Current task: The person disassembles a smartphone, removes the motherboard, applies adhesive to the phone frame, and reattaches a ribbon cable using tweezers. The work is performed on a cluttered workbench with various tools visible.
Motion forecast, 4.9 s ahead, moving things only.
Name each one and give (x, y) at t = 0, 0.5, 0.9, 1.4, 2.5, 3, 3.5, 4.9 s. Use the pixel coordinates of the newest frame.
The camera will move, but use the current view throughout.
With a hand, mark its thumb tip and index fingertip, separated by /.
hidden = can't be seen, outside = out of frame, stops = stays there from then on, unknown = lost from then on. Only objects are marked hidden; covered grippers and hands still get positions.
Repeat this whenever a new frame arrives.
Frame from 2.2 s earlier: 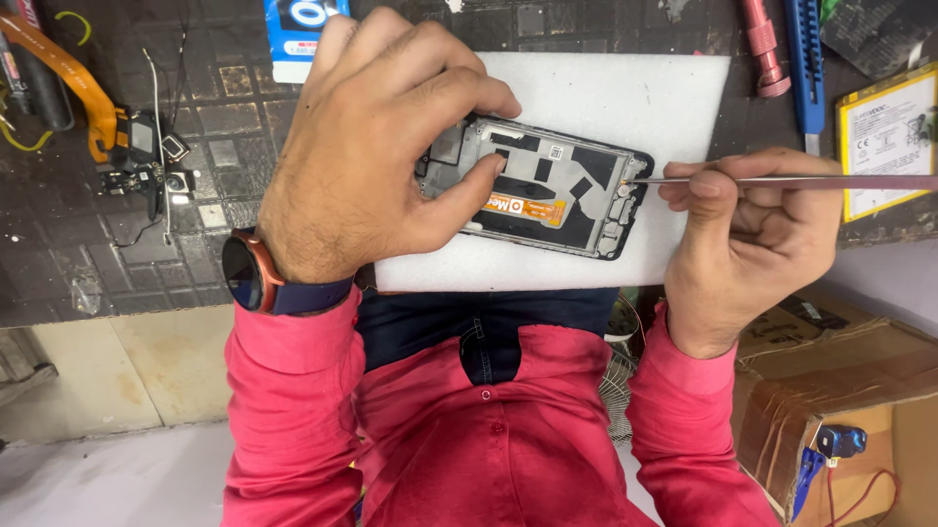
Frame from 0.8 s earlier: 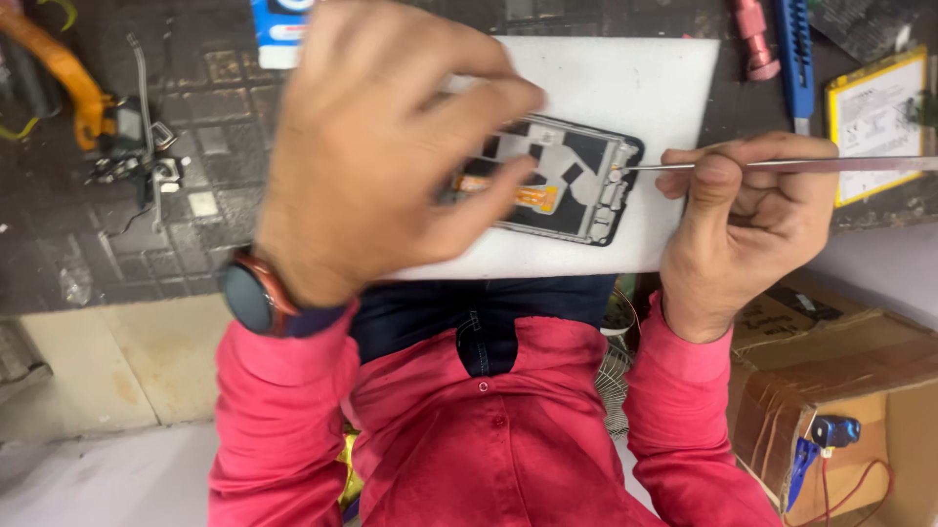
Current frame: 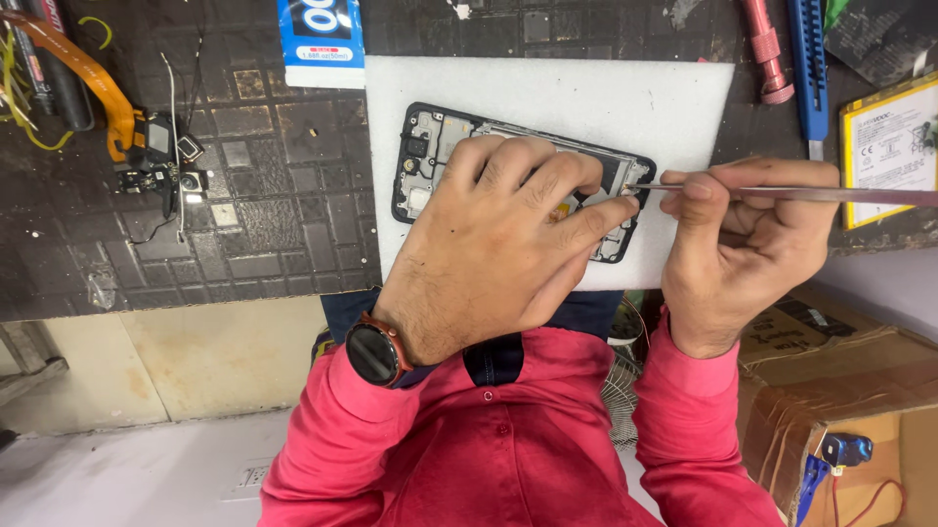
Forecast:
metal tweezers: (791, 193) (817, 184) (850, 211) (632, 167) (679, 173) (700, 128) (685, 125) (678, 134)
smartphone frame: (525, 179) (517, 178) (503, 198) (501, 178) stops
small circuit board with orange ribbon cable: (108, 94) (108, 94) (108, 94) (108, 94) (108, 94) (108, 94) (108, 94) (62, 36)
left hand: (590, 242)/(620, 203) (578, 255)/(621, 202) (316, 173)/(330, 158) (284, 194)/(305, 179) (312, 233)/(335, 223) (501, 276)/(500, 271) (252, 238)/(231, 223) (73, 113)/outside
right hand: (703, 165)/(739, 179) (736, 166)/(755, 174) (838, 212)/(804, 187) (548, 261)/(617, 124) (638, 201)/(679, 94) (688, 139)/(700, 119) (681, 134)/(689, 120) (677, 136)/(680, 125)

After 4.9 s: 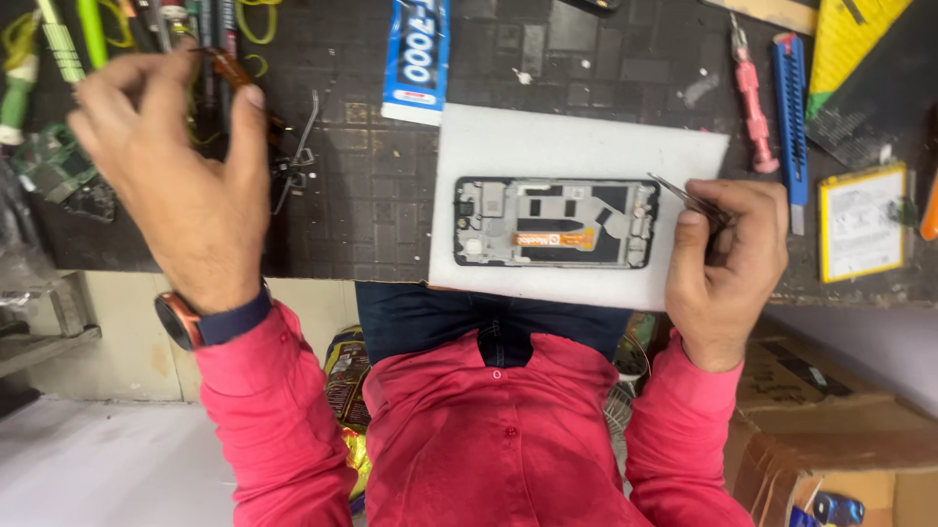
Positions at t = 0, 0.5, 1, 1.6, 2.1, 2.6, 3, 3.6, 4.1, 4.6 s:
metal tweezers: (695, 203) (691, 210) (707, 210) (702, 205) (733, 192) (718, 269) (671, 352) (669, 345) (673, 360) (758, 282)
small circuit board with orange ribbon cable: (234, 76) (233, 106) (147, 90) (73, 146) (285, 185) (494, 201) (585, 212) (578, 225) (595, 188) (575, 205)
left hand: (240, 134)/(197, 82) (191, 110)/(183, 82) (97, 129)/(75, 106) (67, 176)/(17, 169) (229, 186)/(193, 179) (440, 179)/(420, 161) (549, 176)/(530, 156) (582, 211)/(538, 136) (606, 266)/(614, 247) (593, 216)/(590, 189)
right hand: (694, 205)/(696, 197) (693, 214)/(695, 205) (697, 215)/(705, 193) (693, 206)/(703, 184) (726, 214)/(740, 184) (685, 237)/(714, 217) (618, 251)/(671, 242) (607, 253)/(650, 234) (608, 260)/(644, 243) (694, 267)/(692, 231)

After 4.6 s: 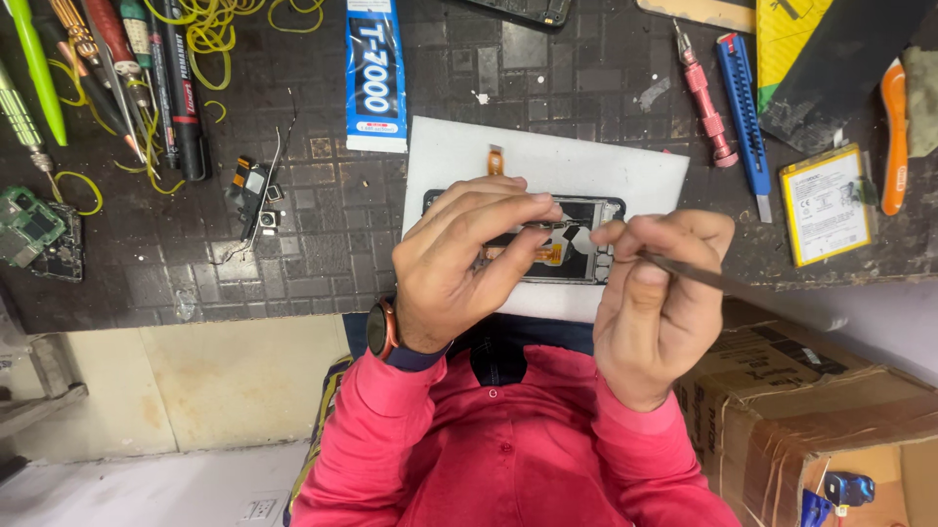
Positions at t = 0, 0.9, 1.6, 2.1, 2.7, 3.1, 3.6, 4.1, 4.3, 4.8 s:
metal tweezers: (711, 278) (703, 285) (706, 301) (630, 362) (545, 367) (641, 368) (693, 293) (694, 273) (690, 289) (642, 373)
small circuit board with orange ribbon cable: (528, 222) (557, 226) (563, 220) (560, 222) (551, 223) (547, 235) (553, 242) (560, 234) (557, 235) (557, 247)
left hand: (547, 230)/(536, 207) (544, 240)/(536, 228) (547, 241)/(546, 226) (551, 247)/(550, 234) (551, 265)/(536, 246) (548, 275)/(522, 255) (550, 270)/(526, 252) (546, 256)/(538, 245) (546, 259)/(536, 246) (559, 284)/(550, 260)
right hand: (649, 270)/(644, 234) (632, 268)/(665, 256) (613, 262)/(661, 260) (573, 281)/(611, 281) (537, 283)/(522, 304) (578, 303)/(599, 312) (628, 299)/(630, 266) (611, 272)/(622, 257) (598, 278)/(620, 261) (580, 295)/(607, 284)

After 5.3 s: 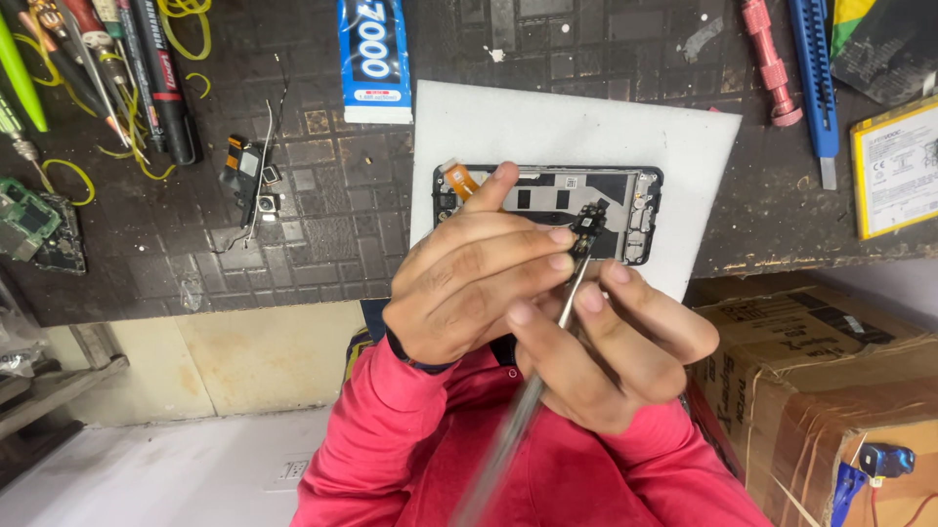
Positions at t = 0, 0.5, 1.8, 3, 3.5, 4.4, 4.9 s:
metal tweezers: (528, 392) (727, 374) (736, 347) (596, 395) (780, 307) (754, 302) (749, 289)
left hand: (570, 292)/(561, 255) (573, 285)/(554, 266) (574, 264)/(559, 249) (576, 283)/(559, 257) (562, 244)/(553, 236) (577, 236)/(579, 231) (582, 236)/(585, 231)
right hand: (537, 310)/(524, 317) (636, 314)/(679, 306) (621, 297)/(653, 265) (556, 301)/(566, 298) (722, 282)/(683, 252) (680, 289)/(724, 262) (674, 272)/(710, 261)

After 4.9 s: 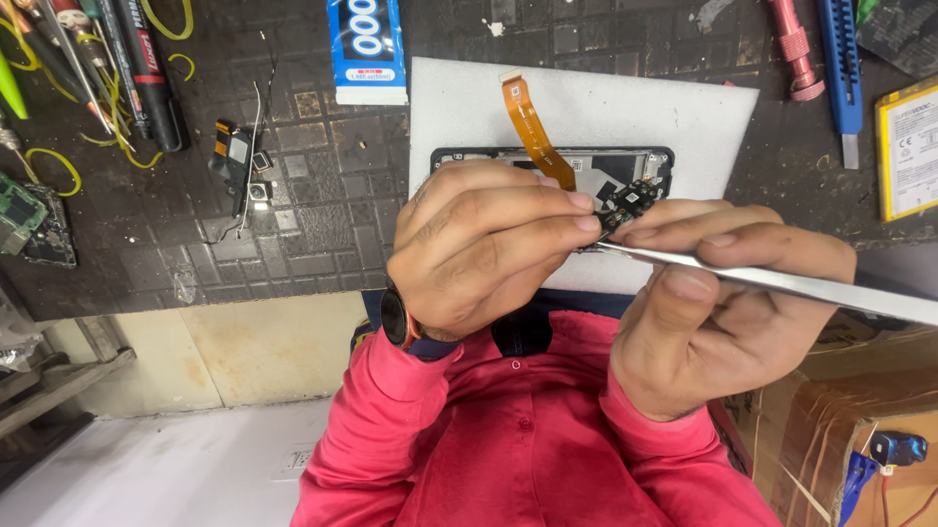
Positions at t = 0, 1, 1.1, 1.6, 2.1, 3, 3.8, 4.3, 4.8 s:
metal tweezers: (769, 281) (712, 381) (699, 378) (662, 386) (575, 378) (770, 310) (815, 311) (727, 374) (696, 403)
small circuit board with orange ribbon cable: (604, 205) (581, 201) (583, 200) (578, 202) (576, 205) (593, 220) (592, 211) (600, 234) (600, 224)
left hand: (588, 223)/(590, 218) (553, 216)/(565, 227) (553, 219)/(567, 228) (571, 238)/(577, 236) (581, 248)/(565, 251) (570, 227)/(559, 241) (565, 227)/(565, 238) (557, 236)/(563, 252) (578, 245)/(585, 260)
right hand: (687, 262)/(726, 250) (615, 272)/(666, 262) (617, 269)/(666, 266) (601, 272)/(639, 275) (554, 261)/(549, 286) (671, 301)/(691, 262) (644, 256)/(664, 241) (617, 271)/(643, 265) (604, 259)/(636, 266)

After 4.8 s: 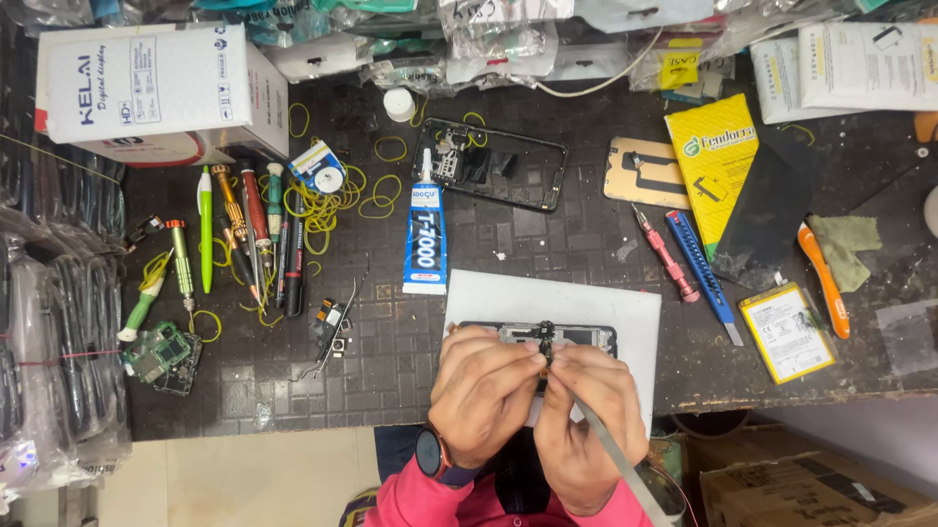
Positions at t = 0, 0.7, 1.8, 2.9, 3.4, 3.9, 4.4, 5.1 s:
metal tweezers: (613, 451) (567, 469) (542, 469) (653, 415) (597, 460) (561, 454) (626, 444) (650, 432)
left hand: (537, 358)/(535, 356) (533, 363)/(523, 348) (547, 375)/(529, 360) (549, 369)/(532, 360) (547, 368)/(528, 360) (546, 372)/(523, 365) (541, 365)/(522, 365) (547, 376)/(535, 367)
right hand: (550, 363)/(564, 362) (532, 369)/(538, 373) (529, 388)/(524, 391) (576, 377)/(584, 362) (547, 382)/(557, 372) (531, 384)/(536, 384) (560, 385)/(577, 380) (564, 374)/(576, 367)

